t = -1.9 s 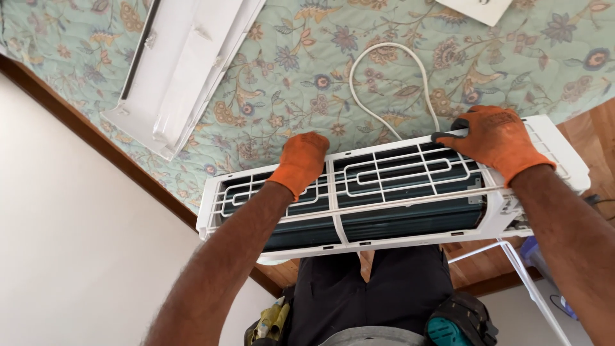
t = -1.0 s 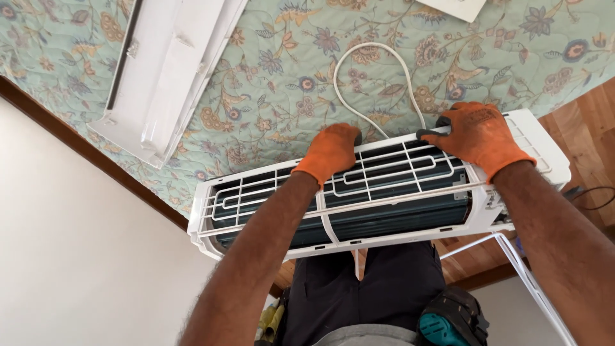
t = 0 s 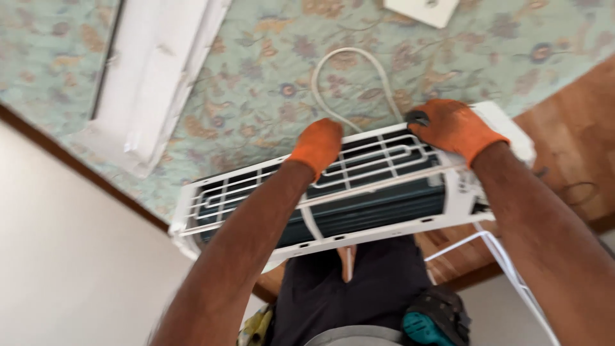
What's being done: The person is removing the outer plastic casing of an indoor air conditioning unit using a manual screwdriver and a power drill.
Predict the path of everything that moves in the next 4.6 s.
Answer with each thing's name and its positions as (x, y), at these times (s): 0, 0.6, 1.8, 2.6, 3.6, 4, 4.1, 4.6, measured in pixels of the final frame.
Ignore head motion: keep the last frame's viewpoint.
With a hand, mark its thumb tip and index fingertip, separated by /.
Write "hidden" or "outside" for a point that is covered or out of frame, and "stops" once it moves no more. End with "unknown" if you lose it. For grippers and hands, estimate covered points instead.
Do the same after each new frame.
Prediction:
white indoor air conditioner unit with casing: (354, 187) (333, 196) (354, 198) (346, 196) (342, 204) (339, 209) stops
left hand: (332, 136)/(332, 141) (389, 132)/(389, 126) (426, 136)/(422, 136) (424, 128)/(418, 122) (425, 144)/(419, 138) (426, 137)/(423, 138) (426, 137)/(423, 138) (426, 132)/(425, 134)
right hand: (407, 128)/(418, 121) (443, 121)/(446, 112) (487, 134)/(487, 117) (447, 131)/(457, 121) (437, 132)/(458, 138) (437, 130)/(453, 134) (438, 129)/(454, 135) (435, 122)/(454, 129)

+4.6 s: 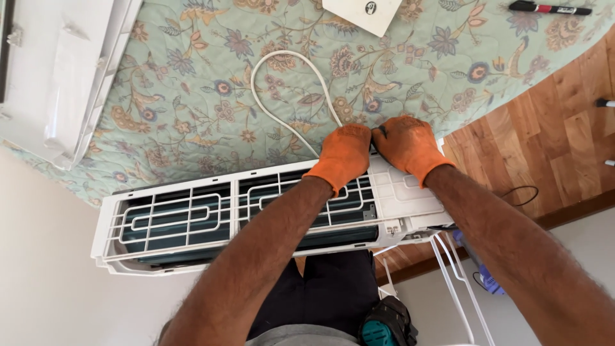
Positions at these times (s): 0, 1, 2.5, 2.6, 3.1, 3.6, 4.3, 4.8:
white indoor air conditioner unit with casing: (269, 212) (273, 215) (272, 214) (271, 214) (273, 215) (271, 212) (276, 214) (283, 196)
left hand: (364, 143)/(364, 145) (358, 155)/(363, 155) (371, 147)/(365, 151) (360, 153)/(363, 150) (360, 153)/(363, 148) (366, 151)/(360, 145) (370, 141)/(364, 142) (351, 153)/(357, 121)
right hand: (372, 134)/(390, 142) (374, 130)/(388, 159) (374, 123)/(387, 150) (374, 124)/(387, 151) (367, 130)/(388, 145) (390, 126)/(408, 121) (380, 175)/(381, 147) (373, 156)/(380, 133)

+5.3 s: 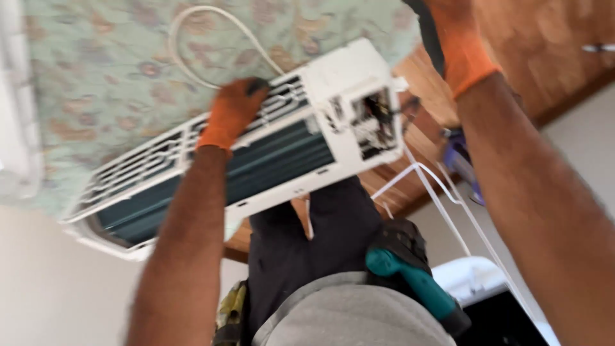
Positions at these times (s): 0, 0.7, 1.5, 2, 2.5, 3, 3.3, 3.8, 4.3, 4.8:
white indoor air conditioner unit with casing: (245, 159) (237, 174) (237, 174) (237, 174) (237, 174) (237, 174) (233, 165) (232, 159) (232, 166) (234, 182)
small yellow screwdriver: hidden hidden hidden hidden outside (392, 278) (492, 97) (395, 19) (404, 44) (388, 52)
left hand: (263, 85)/(260, 82) outside outside outside outside (348, 318)/(359, 326) (300, 92)/(291, 85) (317, 55)/(303, 53) (352, 61)/(336, 59) (348, 85)/(343, 69)

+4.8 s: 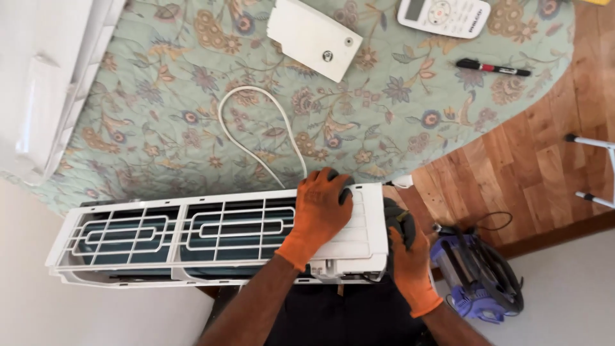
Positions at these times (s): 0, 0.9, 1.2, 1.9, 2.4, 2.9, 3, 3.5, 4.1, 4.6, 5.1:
white indoor air conditioner unit with casing: (221, 237) (218, 240) (218, 241) (218, 240) (281, 252) (338, 263) (335, 260) (320, 271) (231, 243) (230, 239) (225, 234)
small yellow screwdriver: (390, 173) (367, 174) (366, 180) hidden hidden hidden hidden hidden hidden hidden hidden
left hand: (347, 193)/(348, 176) (342, 201)/(344, 191) (342, 201)/(343, 192) (351, 180)/(351, 189) (370, 186)/(370, 196) (347, 183)/(348, 191) (349, 186)/(350, 194) (347, 201)/(348, 208) (365, 189)/(366, 196) (363, 187)/(364, 194) (389, 181)/(391, 191)
right hand: (393, 224)/(395, 205) (383, 159)/(371, 155) (377, 171)/(367, 166) (350, 163)/(345, 160) (338, 168)/(327, 164) (338, 164)/(327, 166) (332, 168)/(323, 168) (349, 184)/(330, 180) (330, 191)/(327, 184) (323, 187)/(325, 184) (338, 195)/(325, 180)

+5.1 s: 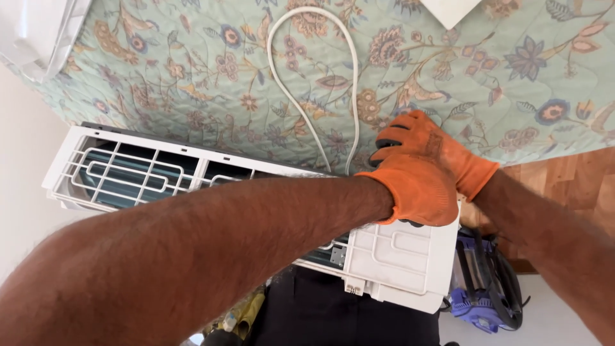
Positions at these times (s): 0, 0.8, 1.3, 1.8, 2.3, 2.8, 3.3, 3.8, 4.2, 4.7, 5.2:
white indoor air conditioner unit with casing: (245, 192) (232, 205) (222, 198) (223, 198) (238, 193) (240, 193) (241, 190) (237, 188) (229, 198) (219, 203) (218, 205)
small yellow screwdriver: hidden (374, 172) (379, 168) (384, 177) (369, 178) (361, 180) (375, 173) (389, 167) (399, 163) (387, 177) (393, 179)
left hand: (465, 183)/(462, 196) (426, 218)/(427, 224) (438, 220)/(430, 179) (438, 221)/(445, 224) (458, 214)/(460, 213) (457, 207)/(459, 204) (461, 218)/(467, 216) (445, 229)/(457, 229) (435, 246)/(428, 180) (435, 225)/(426, 185) (434, 231)/(428, 191)
right hand: (386, 180)/(376, 158) (389, 125)/(382, 158) (398, 167)/(370, 157) (410, 176)/(410, 176) (412, 189)/(387, 172) (405, 192)/(380, 178) (412, 199)/(388, 191) (401, 185)/(386, 176) (415, 156)/(405, 150) (396, 169)/(385, 167) (401, 173)/(396, 169)

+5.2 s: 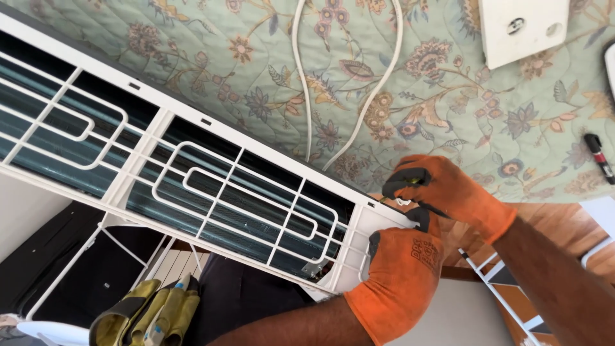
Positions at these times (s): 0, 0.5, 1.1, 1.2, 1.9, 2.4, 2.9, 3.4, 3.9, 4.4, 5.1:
white indoor air conditioner unit with casing: (163, 178) (161, 182) (180, 147) (174, 131) (235, 144) (183, 153) (178, 156) (178, 165) (161, 200) (167, 200) (181, 191)
small yellow screwdriver: (386, 197) (393, 201) (416, 219) (420, 222) (444, 240) (433, 254) (426, 257) (419, 256) (438, 265) (426, 284) (413, 273)
left hand: (412, 254)/(417, 217) (418, 254)/(421, 230) (433, 228)/(439, 212) (444, 199)/(441, 187) (10, 83)/outside outside outside outside outside outside outside
right hand: (397, 194)/(391, 188) (404, 204)/(400, 209) (434, 153)/(424, 153) (464, 159)/(457, 153) (429, 232)/(413, 231) (427, 260)/(424, 251) (418, 267)/(417, 249) (430, 264)/(425, 258) (439, 266)/(429, 252) (435, 283)/(412, 276) (428, 271)/(414, 265)

